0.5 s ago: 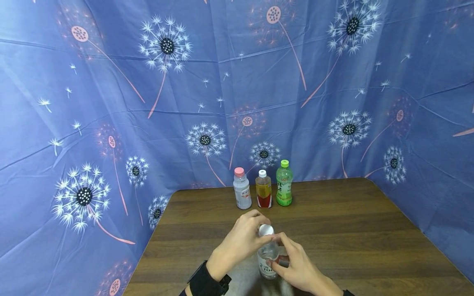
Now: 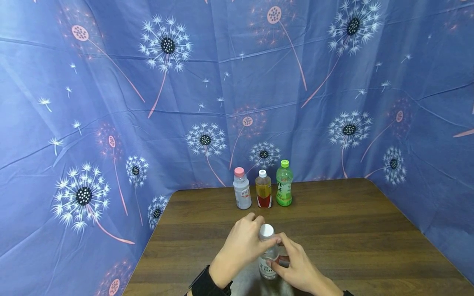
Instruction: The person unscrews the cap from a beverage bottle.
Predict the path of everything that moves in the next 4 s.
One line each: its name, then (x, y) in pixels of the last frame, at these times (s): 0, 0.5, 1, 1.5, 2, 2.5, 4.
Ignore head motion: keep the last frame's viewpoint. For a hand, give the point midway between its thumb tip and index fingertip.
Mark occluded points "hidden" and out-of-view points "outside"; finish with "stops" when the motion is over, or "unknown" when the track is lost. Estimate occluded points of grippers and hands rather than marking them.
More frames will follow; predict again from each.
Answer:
clear plastic bottle with white label: (268, 258) (269, 258) (269, 258) (268, 258) (270, 254) (286, 231) (311, 190)
white bottle cap: (267, 231) (267, 230) (268, 230) (266, 231) (270, 228) (289, 206) (314, 168)
left hand: (274, 237) (273, 237) (272, 238) (268, 236) (250, 244) (235, 250) (213, 257)
right hand: (269, 255) (270, 255) (270, 255) (269, 255) (272, 252) (290, 226) (317, 184)

